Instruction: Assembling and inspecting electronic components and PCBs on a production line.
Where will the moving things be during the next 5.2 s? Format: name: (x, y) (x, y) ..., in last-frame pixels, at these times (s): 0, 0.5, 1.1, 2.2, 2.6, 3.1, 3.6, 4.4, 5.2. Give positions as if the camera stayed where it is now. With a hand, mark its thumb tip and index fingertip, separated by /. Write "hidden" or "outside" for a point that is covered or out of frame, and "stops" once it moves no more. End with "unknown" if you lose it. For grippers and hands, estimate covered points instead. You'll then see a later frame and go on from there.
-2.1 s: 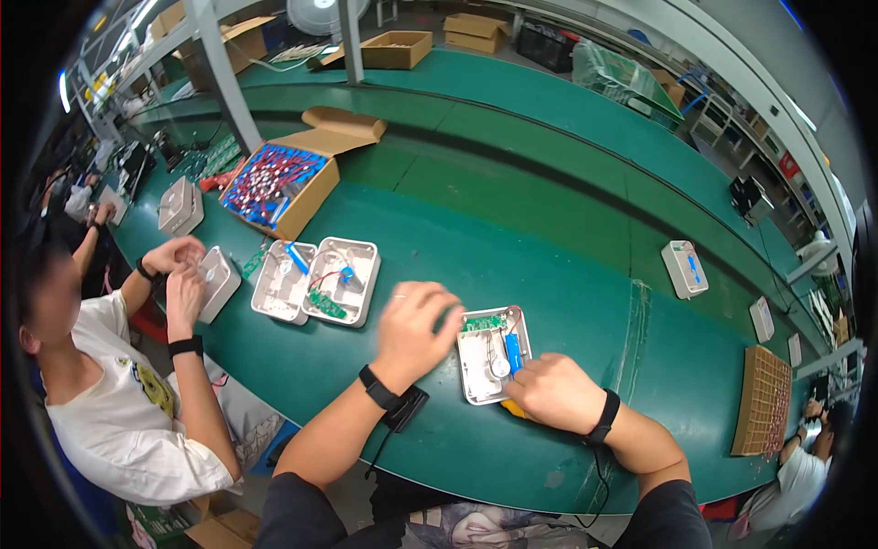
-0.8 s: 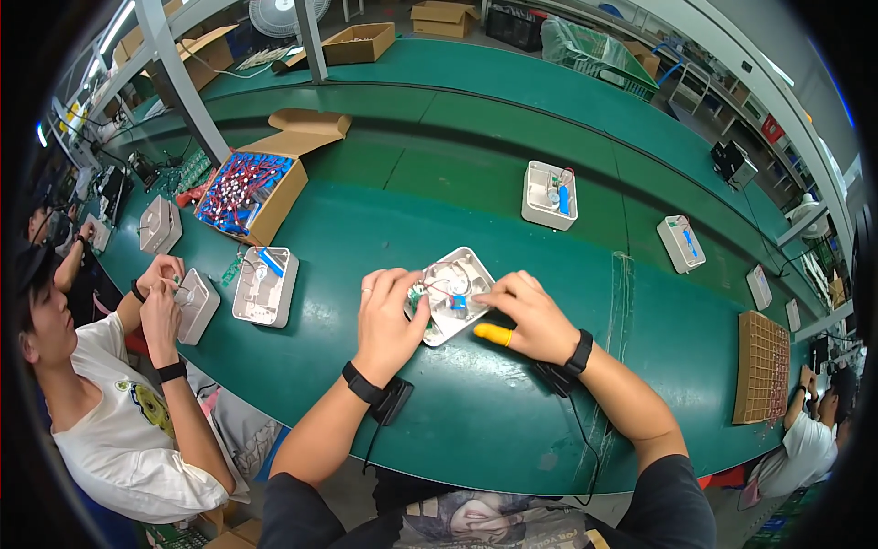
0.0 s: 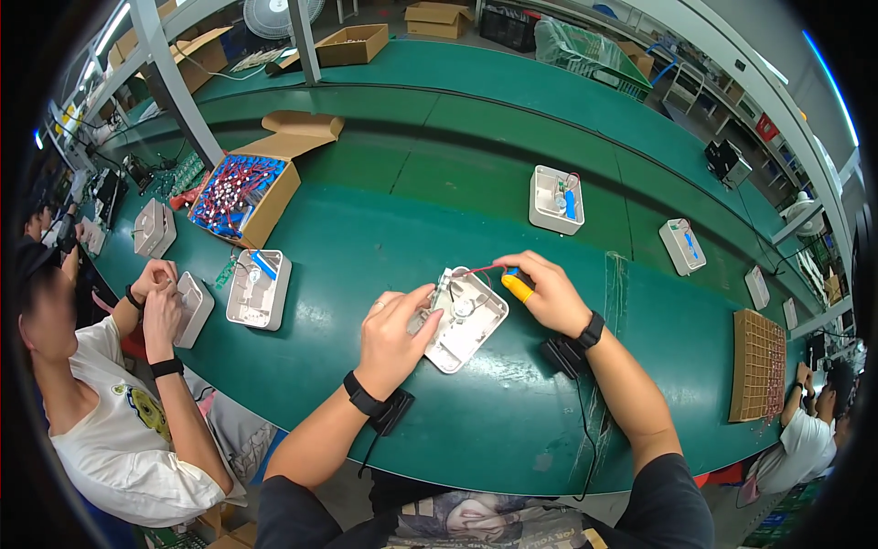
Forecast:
white plastic housing: (460, 320) (442, 352) (442, 352) (460, 328) (477, 359) (484, 364) (483, 363) (467, 332) (456, 307)
green circuit board: (435, 294) (443, 299) (454, 312) (491, 261) (455, 319) (460, 331) (463, 329) (443, 305) (430, 280)
blue cylindrical battery: (513, 273) (521, 296) hidden hidden hidden hidden hidden (494, 297) (455, 267)
left hand: (430, 308)/(431, 288) (421, 305)/(423, 291) (433, 313)/(430, 292) (434, 330)/(428, 282) (454, 345)/(449, 290) (456, 348)/(453, 336) (456, 346)/(456, 337) (439, 322)/(434, 320) (422, 299)/(420, 294)
right hand: (502, 284)/(496, 267) (497, 303)/(483, 286) (480, 333)/(469, 318) (512, 289)/(511, 277) (490, 322)/(484, 312) (490, 333)/(484, 325) (492, 337)/(484, 327) (498, 321)/(485, 307) (487, 317)/(475, 310)

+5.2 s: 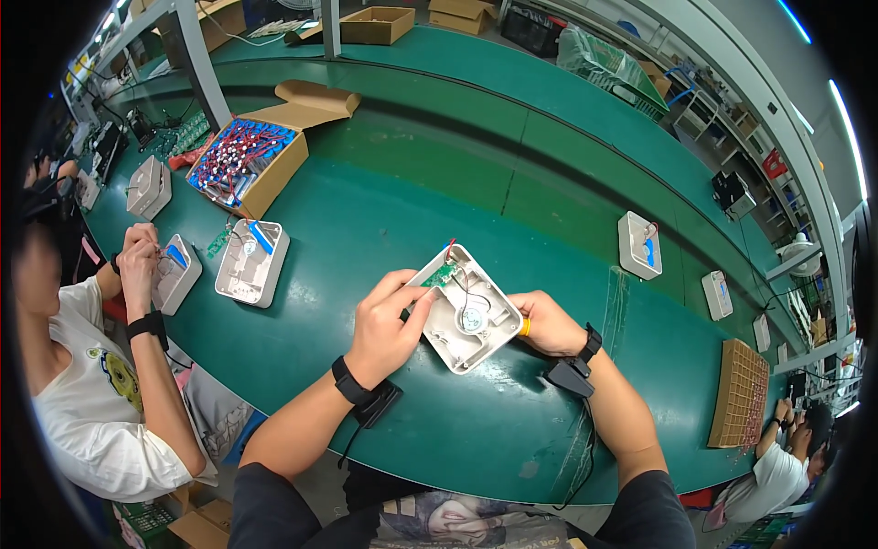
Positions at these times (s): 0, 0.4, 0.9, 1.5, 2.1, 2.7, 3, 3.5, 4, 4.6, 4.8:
white plastic housing: (464, 309) (460, 315) (461, 354) (456, 331) (454, 334) (452, 335) (451, 335) (441, 335) (452, 335) (445, 335) (430, 353)
green circuit board: (439, 276) (438, 279) (458, 314) (442, 297) (446, 300) (447, 302) (448, 302) (446, 310) (446, 296) (451, 302) (461, 297)
blue cylindrical battery: (465, 266) (445, 246) (488, 295) (484, 327) (482, 332) (478, 338) (476, 335) (467, 344) (472, 333) (466, 338) (465, 348)
left hand: (426, 295)/(425, 290) (426, 298)/(427, 292) (442, 328)/(441, 322) (432, 311)/(428, 306) (437, 315)/(433, 309) unknown
right hand: (491, 321)/(478, 313) (501, 336)/(488, 328) (500, 321)/(486, 301) (487, 321)/(480, 301) (486, 323)/(468, 302) (489, 329)/(471, 311) (490, 325)/(477, 306) (479, 325)/(476, 309) (476, 322)/(470, 308) (478, 324)/(471, 309) (484, 332)/(485, 323)

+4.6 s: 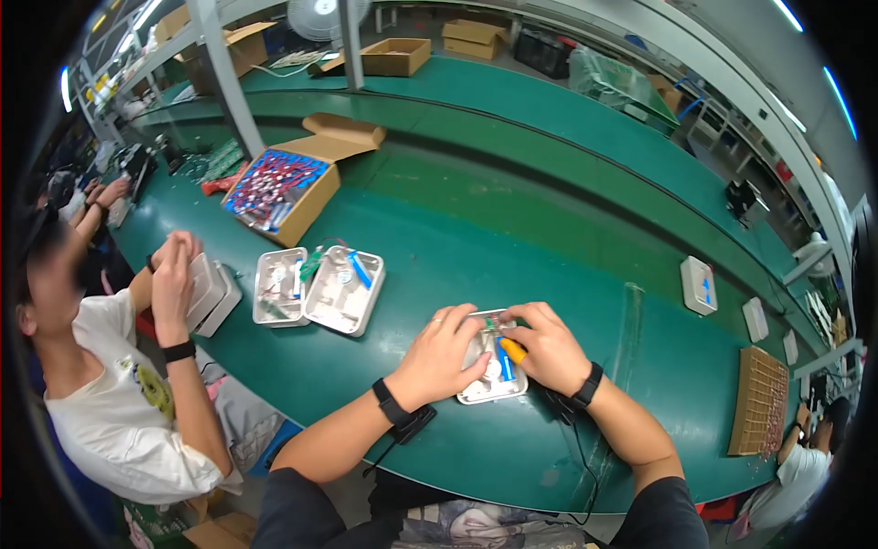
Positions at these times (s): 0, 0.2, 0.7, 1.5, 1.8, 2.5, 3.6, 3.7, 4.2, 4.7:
white plastic housing: (490, 357) (486, 363) (482, 369) (575, 229) (607, 257) stops
white plastic housing: (343, 290) (343, 290) (344, 282) (445, 331) (457, 329) (488, 344) (489, 356) (489, 356) (489, 356) (494, 342)
green circuit board: (486, 325) (495, 321) (489, 314) (584, 209) hidden hidden hidden hidden hidden hidden
blue cylindrical battery: (503, 360) (507, 365) (508, 360) (590, 234) (624, 261) stops
green circuit board: (311, 264) (311, 264) (311, 264) (458, 282) (473, 281) (503, 296) (502, 310) (502, 314) (503, 316) (511, 297)
blue cylindrical battery: (359, 269) (359, 269) (361, 265) (460, 346) (473, 343) (532, 340) hidden hidden hidden hidden
left hand: (485, 356)/(481, 325) (492, 347)/(485, 314) (408, 303)/(395, 290) (431, 362)/(435, 354) (445, 365)/(450, 357) (490, 301)/(477, 282) (492, 304)/(486, 310) (493, 305)/(490, 313) (498, 309)/(493, 316) (481, 328)/(453, 301)
right hand: (510, 346)/(504, 332) (516, 353)/(517, 345) (511, 392)/(516, 385) (582, 250)/(581, 243) (523, 316)/(523, 299) (534, 316)/(522, 322) (527, 325)/(524, 307) (522, 330)/(518, 311) (527, 333)/(518, 316) (534, 318)/(527, 305)

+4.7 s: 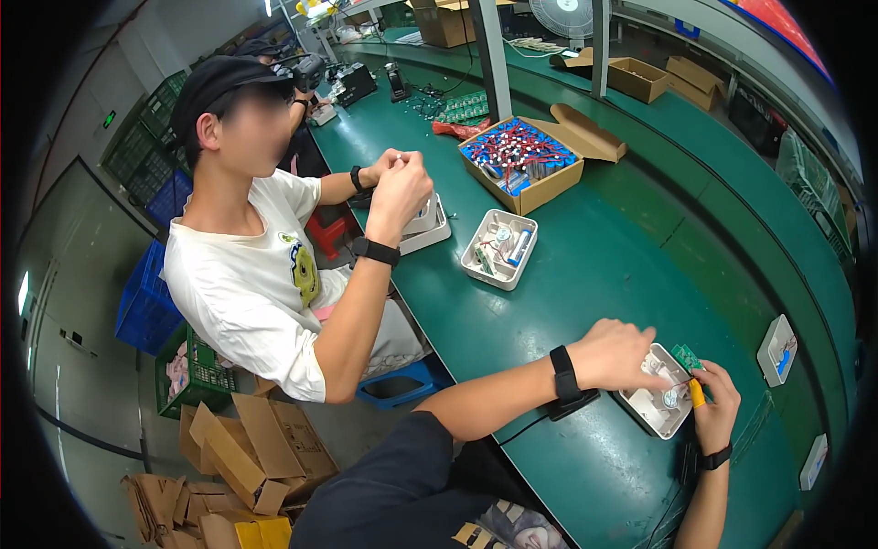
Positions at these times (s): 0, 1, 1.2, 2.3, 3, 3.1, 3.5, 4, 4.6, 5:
white plastic housing: (658, 393) (659, 388) (661, 390) (637, 411) (635, 416) (635, 417) (635, 417) (642, 379) (643, 377) (635, 385)
green circuit board: (687, 360) (701, 358) (708, 355) (651, 375) (648, 377) (649, 378) (649, 378) (645, 345) (645, 343) (641, 351)
blue cylindrical battery: hidden hidden hidden hidden hidden hidden (702, 394) (692, 391) (681, 387) (673, 385)
left hand: (655, 375)/(643, 338) (639, 374)/(650, 346) (645, 373)/(656, 346) (638, 383)/(649, 367) (635, 386)/(641, 378) (635, 385)/(638, 378) (636, 385)/(634, 379) (632, 356)/(627, 351) (629, 351)/(623, 348) (627, 358)/(623, 355)
right hand: (694, 388)/(697, 374) (708, 386)/(713, 376) (711, 387)/(716, 377) (669, 399)/(673, 388) (663, 402)/(666, 395) (663, 400)/(665, 392) (660, 403)/(659, 393) (671, 383)/(675, 365) (669, 379)/(674, 356) (670, 391)/(674, 370)

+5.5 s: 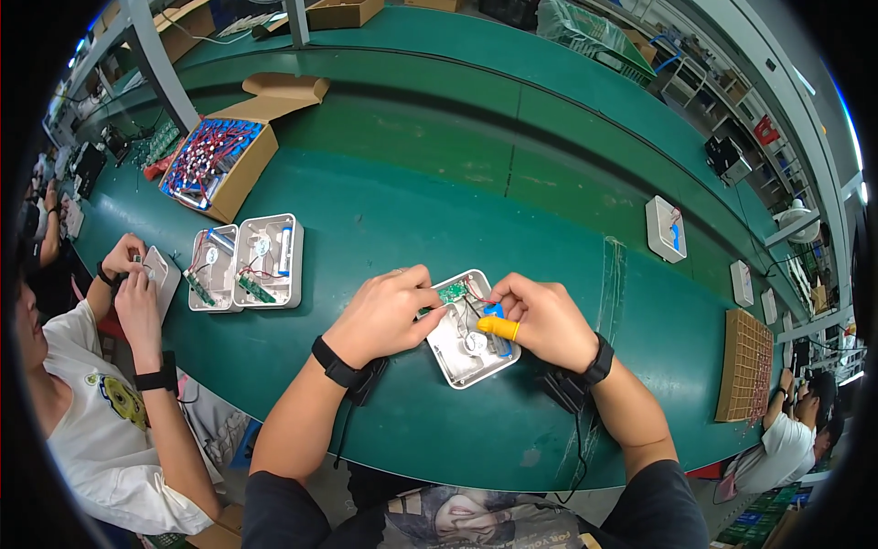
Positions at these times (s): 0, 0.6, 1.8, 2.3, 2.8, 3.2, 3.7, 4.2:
white plastic housing: (471, 329) (465, 336) (465, 342) (469, 343) (457, 325) (537, 233) (625, 187) (625, 187)
white plastic housing: (269, 261) (269, 261) (269, 261) (269, 261) (269, 261) (269, 266) (435, 259) (465, 290)
green circuit board: (450, 294) (453, 294) (457, 296) (459, 297) (450, 271) (514, 199) hidden hidden
blue cylindrical battery: (495, 323) (500, 337) (492, 329) (490, 330) (478, 317) (560, 241) (641, 196) (641, 196)
green circuit board: (255, 288) (255, 288) (255, 288) (255, 288) (255, 288) (258, 294) (401, 253) (432, 292)
blue cylindrical battery: (285, 250) (285, 250) (285, 250) (285, 250) (285, 250) (355, 262) (450, 278) (482, 298)
left hand: (439, 311)/(431, 309) (443, 313)/(435, 311) (448, 315)/(439, 313) (449, 317)/(441, 313) (445, 296)/(433, 288) (352, 246)/(332, 238) (463, 333)/(462, 324) (437, 292)/(424, 278)
right hand: (484, 330)/(492, 306) (483, 308)/(492, 296) (515, 347)/(523, 329) (511, 345)/(516, 331) (516, 356)/(517, 337) (517, 295)/(519, 277) (489, 297)/(478, 267) (477, 324)/(473, 296)

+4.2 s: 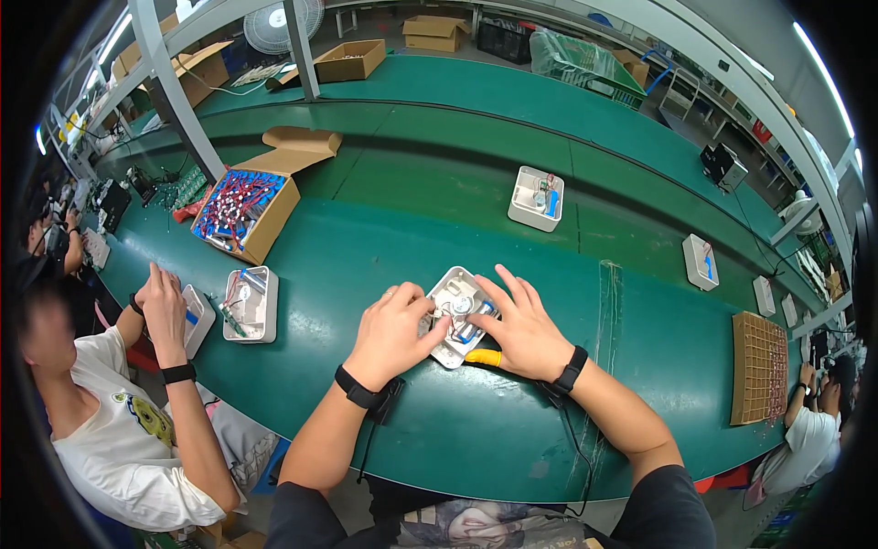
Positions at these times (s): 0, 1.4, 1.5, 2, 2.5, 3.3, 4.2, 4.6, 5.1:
white plastic housing: (457, 317) (469, 334) (469, 334) (469, 334) (472, 356) (479, 333) (483, 367) (472, 356) (471, 353)
green circuit board: (429, 320) (446, 313) (443, 312) (446, 336) (454, 347) (476, 293) (463, 333) (459, 320) (458, 321)
blue cylindrical battery: (473, 324) (505, 322) (509, 323) (515, 298) (509, 290) stops
left hand: (438, 322)/(427, 310) (449, 328)/(444, 313) (447, 326)/(442, 313) (453, 327)/(451, 326) (464, 334)/(463, 334) (449, 339)/(433, 312) (463, 350)/(459, 321) (450, 341)/(446, 312) (450, 339)/(448, 304)
right hand: (476, 349)/(471, 324) (497, 324)/(491, 307) (502, 312)/(496, 297) (505, 306)/(495, 289) (488, 338)/(474, 329) (507, 304)/(505, 292) (502, 342)/(494, 331) (505, 329)/(492, 317) (501, 325)/(490, 312)

